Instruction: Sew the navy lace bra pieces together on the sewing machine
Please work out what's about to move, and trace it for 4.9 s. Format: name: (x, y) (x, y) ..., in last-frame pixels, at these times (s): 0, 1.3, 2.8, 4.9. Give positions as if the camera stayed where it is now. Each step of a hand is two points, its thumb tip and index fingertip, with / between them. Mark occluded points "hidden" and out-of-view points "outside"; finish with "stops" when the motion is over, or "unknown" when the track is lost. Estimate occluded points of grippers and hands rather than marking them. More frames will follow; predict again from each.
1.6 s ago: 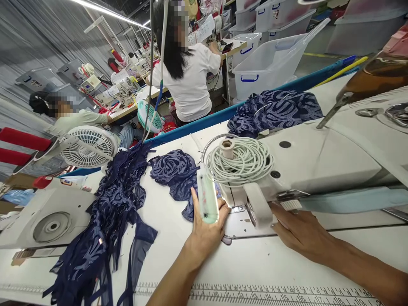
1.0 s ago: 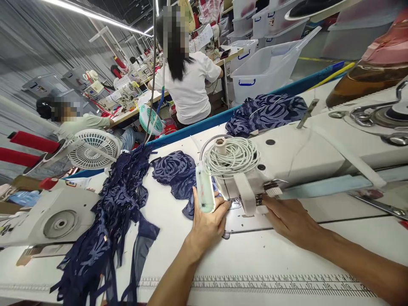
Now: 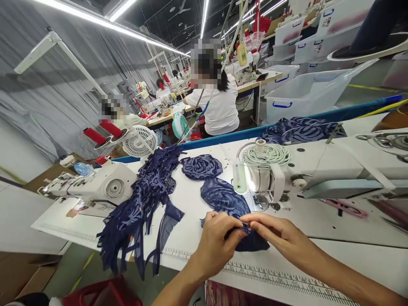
navy lace bra cup: (245, 236) (215, 281) (242, 279) (241, 246)
navy lace bra cup: (223, 196) (220, 204) (220, 225) hidden
left hand: (241, 228)/(242, 231) (217, 252)/(220, 258) (248, 237)/(249, 243) (254, 209)/(255, 208)
right hand: (250, 225)/(239, 221) (238, 229)/(234, 232) (254, 240)/(256, 247) (273, 232)/(258, 219)

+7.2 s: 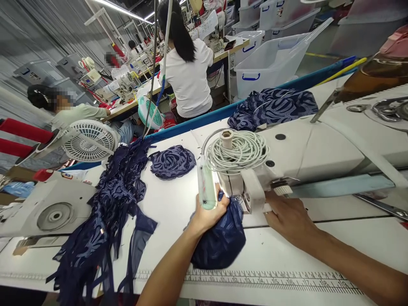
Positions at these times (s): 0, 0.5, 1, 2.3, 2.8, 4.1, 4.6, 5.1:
navy lace bra cup: (220, 240) (219, 241) (220, 238) (240, 304) (252, 305) outside outside outside
left hand: (225, 196)/(222, 200) (225, 198)/(224, 201) (226, 195)/(220, 199) (242, 255)/(244, 259) (253, 264)/(249, 266) (285, 296)/(266, 269) (276, 281)/(266, 261) (272, 272)/(265, 253)

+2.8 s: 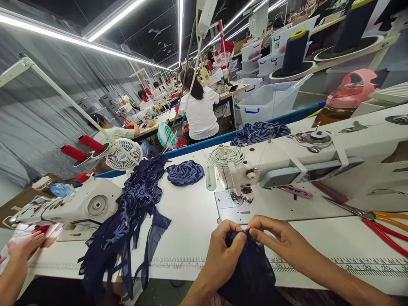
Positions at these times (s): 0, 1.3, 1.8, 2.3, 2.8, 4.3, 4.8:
navy lace bra cup: (245, 272) (233, 275) (234, 273) (234, 275) (232, 273) (180, 189) (180, 189)
navy lace bra cup: hidden (282, 269) (279, 271) (279, 270) (280, 269) (200, 179) (200, 179)
navy bra band with mesh wings and straps: hidden hidden hidden hidden hidden (151, 228) (211, 257)
left hand: (244, 233)/(242, 238) (257, 238)/(252, 235) (255, 234)/(253, 231) (254, 232)/(253, 228) (255, 233)/(249, 234) (151, 199)/(147, 199) (190, 304)/(195, 288)
right hand: (248, 228)/(250, 234) (263, 228)/(267, 235) (254, 230)/(257, 237) (254, 231)/(255, 237) (252, 228)/(256, 239) unknown

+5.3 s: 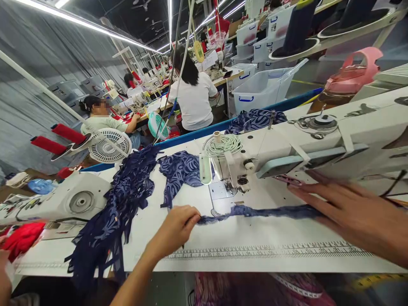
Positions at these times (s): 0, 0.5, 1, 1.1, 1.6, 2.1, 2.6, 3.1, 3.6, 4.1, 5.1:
navy bra band with mesh wings and straps: (245, 212) (240, 213) (241, 214) (242, 214) (242, 217) (243, 217) (244, 218) (243, 217) (244, 219) (246, 215) (254, 228)
left hand: (197, 214)/(199, 221) (255, 246)/(245, 213) (255, 249)/(244, 215) (252, 247)/(243, 217) (252, 247)/(243, 221) (252, 246)/(244, 224) (251, 245)/(244, 225) (249, 243)/(246, 223) (233, 218)/(238, 221) (242, 219)/(243, 221) (249, 226)/(243, 223)
right hand: (313, 213)/(295, 191) (250, 211)/(236, 207) (253, 217)/(242, 214) (253, 218)/(242, 214) (254, 220)/(244, 215) (254, 221)/(244, 216) (255, 227)/(243, 217) (254, 226)/(243, 217) (257, 225)/(243, 220) (247, 212)/(243, 202) (249, 226)/(243, 209)

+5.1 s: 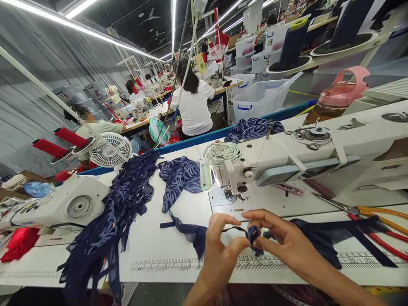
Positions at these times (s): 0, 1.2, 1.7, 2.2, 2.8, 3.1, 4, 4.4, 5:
navy bra band with mesh wings and straps: (254, 236) (234, 233) (251, 246) (245, 242) (246, 243) (248, 243) (245, 252) (239, 250) (237, 246)
left hand: (249, 234)/(243, 232) (224, 224)/(225, 233) (241, 239)/(241, 245) (239, 231)/(236, 242) (238, 230)/(237, 242) (237, 235)/(238, 243) (237, 233)/(236, 246) (239, 230)/(237, 238) (241, 230)/(237, 237)

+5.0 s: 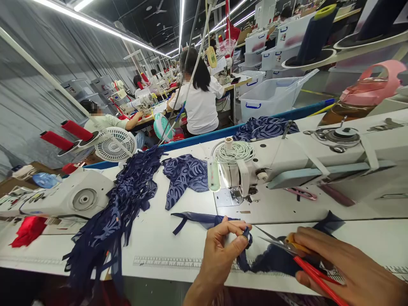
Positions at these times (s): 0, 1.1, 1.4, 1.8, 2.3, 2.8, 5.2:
navy bra band with mesh wings and straps: (245, 251) (243, 239) (245, 236) (245, 239) (250, 254) (253, 256) (255, 242)
scissors with red and orange handles: hidden (277, 244) (261, 242) (264, 244) (296, 247) (285, 253) hidden
left hand: (251, 234)/(245, 242) (232, 220)/(234, 226) (233, 219)/(237, 226) (236, 221)/(239, 230) (246, 234)/(251, 245) (249, 233)/(243, 241) (246, 228)/(245, 234)

